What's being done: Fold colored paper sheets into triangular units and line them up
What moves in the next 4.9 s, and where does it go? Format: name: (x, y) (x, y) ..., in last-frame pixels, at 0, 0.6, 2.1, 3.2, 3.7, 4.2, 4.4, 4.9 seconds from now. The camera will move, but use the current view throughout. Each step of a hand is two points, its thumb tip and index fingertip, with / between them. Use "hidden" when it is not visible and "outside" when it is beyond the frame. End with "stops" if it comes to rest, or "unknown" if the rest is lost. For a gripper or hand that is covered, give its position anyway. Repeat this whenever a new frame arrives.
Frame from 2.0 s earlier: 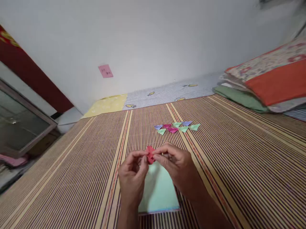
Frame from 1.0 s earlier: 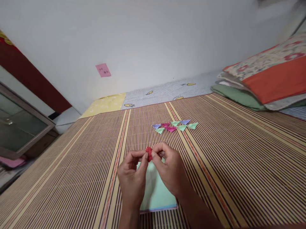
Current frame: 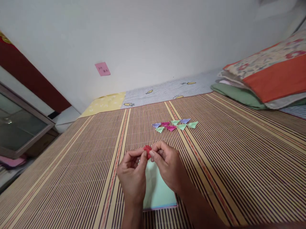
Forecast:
red folded paper: (148, 152) (149, 151) (152, 159) (151, 151) (150, 154) (147, 151) (146, 153) (143, 154)
left hand: (146, 152)/(144, 151) (148, 151)/(145, 151) (154, 157)/(151, 158) (151, 153)/(148, 154) (150, 154)/(147, 148) (145, 155)/(145, 148) (143, 156)/(143, 152) (143, 157)/(140, 155)
right hand: (151, 152)/(152, 157) (151, 150)/(154, 151) (153, 156)/(155, 163) (155, 154)/(159, 159) (157, 153)/(154, 157) (155, 153)/(149, 155) (155, 153)/(150, 155) (147, 158)/(145, 158)

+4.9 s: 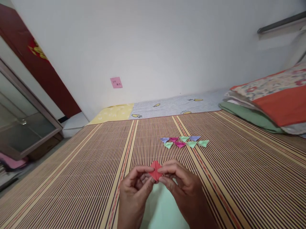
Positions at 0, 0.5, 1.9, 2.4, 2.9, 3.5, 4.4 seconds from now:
red folded paper: (156, 171) (156, 167) (154, 169) (150, 168) (152, 169) (152, 170) (155, 167)
left hand: (156, 175)/(153, 172) (155, 171)/(154, 174) (151, 174)/(149, 170) (147, 171)/(148, 173) (151, 170)/(150, 174) (152, 171)/(151, 178) (153, 169)/(154, 173)
right hand: (160, 176)/(158, 176) (161, 171)/(160, 177) (158, 168)/(161, 170) (156, 174)/(154, 176) (155, 172)/(159, 175) (154, 172)/(154, 174) (159, 169)/(160, 182)

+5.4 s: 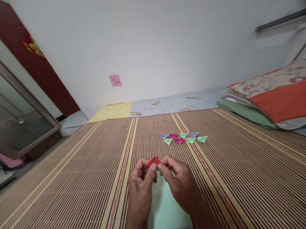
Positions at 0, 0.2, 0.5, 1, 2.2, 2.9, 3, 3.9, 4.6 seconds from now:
red folded paper: (154, 162) (155, 164) (154, 166) (158, 169) (158, 168) (160, 167) (160, 167) (167, 165) (157, 169)
left hand: (155, 163)/(155, 171) (151, 161)/(152, 161) (152, 163)/(151, 162) (158, 165)/(156, 168) (158, 165)/(160, 166) (159, 165)/(161, 166) (158, 165)/(160, 165) (165, 169)/(162, 168) (153, 161)/(148, 162)
right hand: (159, 163)/(160, 176) (158, 166)/(159, 177) (158, 168)/(157, 170) (162, 162)/(162, 170) (166, 165)/(163, 168) (166, 165)/(163, 164) (166, 166)/(163, 164) (173, 157)/(170, 158) (163, 167)/(167, 169)

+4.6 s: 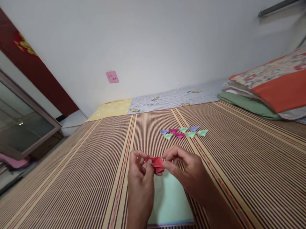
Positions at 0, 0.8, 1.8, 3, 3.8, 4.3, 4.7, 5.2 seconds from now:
left hand: (152, 157)/(147, 158) (159, 161)/(162, 163) (154, 160)/(157, 160) (160, 160)/(163, 161) (160, 161)/(165, 161) (160, 161)/(165, 165) (160, 159)/(161, 162) (144, 151)/(154, 159)
right hand: (163, 162)/(167, 164) (166, 158)/(166, 166) (168, 157)/(166, 163) (172, 158)/(165, 162) (167, 160)/(166, 169) (164, 161)/(161, 165) (164, 161)/(163, 168) (157, 163)/(158, 171)

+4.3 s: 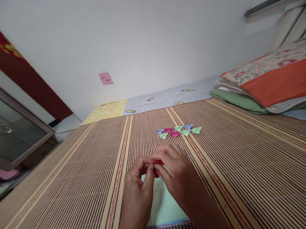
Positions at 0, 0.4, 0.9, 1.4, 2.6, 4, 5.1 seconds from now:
red folded paper: (156, 167) (153, 168) (147, 170) (145, 170) hidden (157, 166) (156, 169)
left hand: (155, 162)/(159, 166) (154, 160)/(156, 163) (139, 153)/(148, 161) (137, 153)/(151, 156) (155, 157)/(158, 150) (151, 157)/(157, 151) (158, 170)/(164, 167)
right hand: (159, 162)/(156, 166) (158, 162)/(157, 170) (151, 165)/(152, 173) (147, 168)/(147, 173) (158, 162)/(158, 169) (159, 164)/(159, 167) (163, 162)/(160, 170)

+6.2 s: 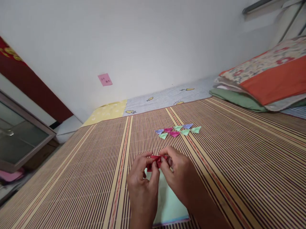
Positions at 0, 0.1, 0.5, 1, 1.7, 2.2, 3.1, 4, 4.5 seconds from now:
red folded paper: (156, 162) (156, 161) (156, 162) (155, 161) (158, 161) (161, 161) (176, 152) (196, 124) hidden
left hand: (155, 162)/(160, 163) (155, 162)/(160, 164) (154, 161)/(160, 163) (152, 162)/(158, 161) (157, 164)/(163, 162) (159, 163)/(166, 163) (150, 154)/(151, 152) (147, 157)/(147, 155) (147, 157)/(147, 155)
right hand: (163, 158)/(159, 160) (163, 158)/(160, 162) (161, 157)/(157, 159) (159, 157)/(156, 154) (166, 156)/(165, 162) (167, 156)/(168, 162) (183, 144)/(182, 150) (198, 119)/(201, 117) (186, 120)/(186, 117)

